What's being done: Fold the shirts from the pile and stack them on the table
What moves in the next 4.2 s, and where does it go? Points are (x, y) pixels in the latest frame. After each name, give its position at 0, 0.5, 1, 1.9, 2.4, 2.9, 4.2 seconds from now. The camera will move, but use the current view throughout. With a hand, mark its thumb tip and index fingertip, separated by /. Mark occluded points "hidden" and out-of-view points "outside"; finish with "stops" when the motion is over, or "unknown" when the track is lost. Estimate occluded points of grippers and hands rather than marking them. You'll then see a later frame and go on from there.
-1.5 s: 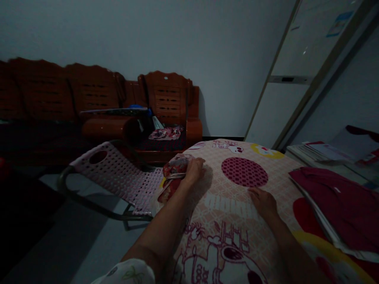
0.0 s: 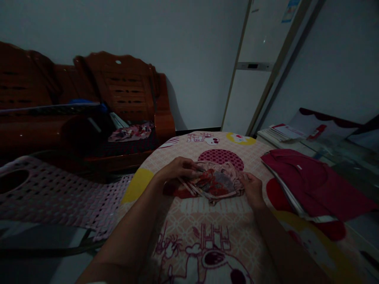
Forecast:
pink and red floral shirt: (210, 181) (209, 182) (213, 179) (220, 175) (214, 221) (210, 220) (210, 223)
left hand: (195, 175)/(197, 172) (185, 189)/(192, 185) (196, 173)/(195, 173) (192, 155)/(191, 158) (180, 170)/(186, 175) (204, 170)/(203, 172) (214, 178)/(217, 179)
right hand: (239, 176)/(238, 173) (229, 182)/(229, 173) (245, 172)/(242, 172) (254, 167)/(251, 166) (250, 201)/(245, 207) (251, 176)/(250, 179) (237, 190)/(233, 189)

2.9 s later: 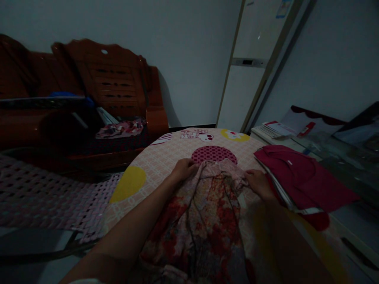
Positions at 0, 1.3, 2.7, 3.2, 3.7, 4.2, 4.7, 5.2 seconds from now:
pink and red floral shirt: (203, 217) (202, 220) (198, 216) (199, 214) (199, 218) (202, 218) (216, 213) (216, 213)
left hand: (197, 166)/(196, 168) (207, 175)/(211, 176) (170, 152)/(168, 150) (164, 147)/(165, 147) (203, 155)/(208, 152) (200, 176)/(203, 165) (210, 176)/(211, 177) (224, 169)/(220, 170)
right hand: (244, 172)/(243, 175) (230, 186)/(226, 186) (234, 190)/(234, 186) (249, 169)/(250, 168) (218, 181)/(215, 169) (255, 162)/(252, 161) unknown

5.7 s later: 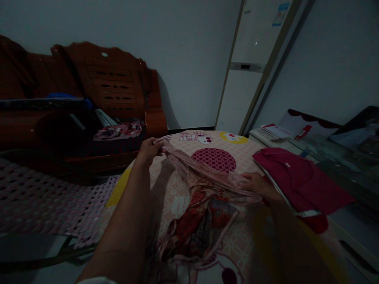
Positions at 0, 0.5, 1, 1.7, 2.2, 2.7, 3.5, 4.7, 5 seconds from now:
pink and red floral shirt: (204, 201) (206, 194) (203, 197) (205, 202) (209, 158) (211, 158) (212, 159) (208, 163) (207, 163)
right hand: (240, 187)/(239, 182) (269, 165)/(270, 165) (248, 183)/(247, 183) (262, 166)/(261, 160) (239, 147)/(239, 139) (231, 174)/(228, 174) (231, 175)/(233, 176) (231, 178)/(227, 179) (215, 183)/(215, 179)

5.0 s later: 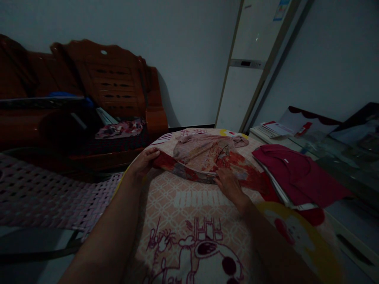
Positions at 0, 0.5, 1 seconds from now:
pink and red floral shirt: (207, 159) (207, 160) (209, 175)
left hand: (163, 154)/(162, 154) (162, 153)/(161, 155) (167, 174)/(164, 175)
right hand: (215, 179)/(215, 175) (219, 179)/(214, 177) (230, 229)/(218, 225)

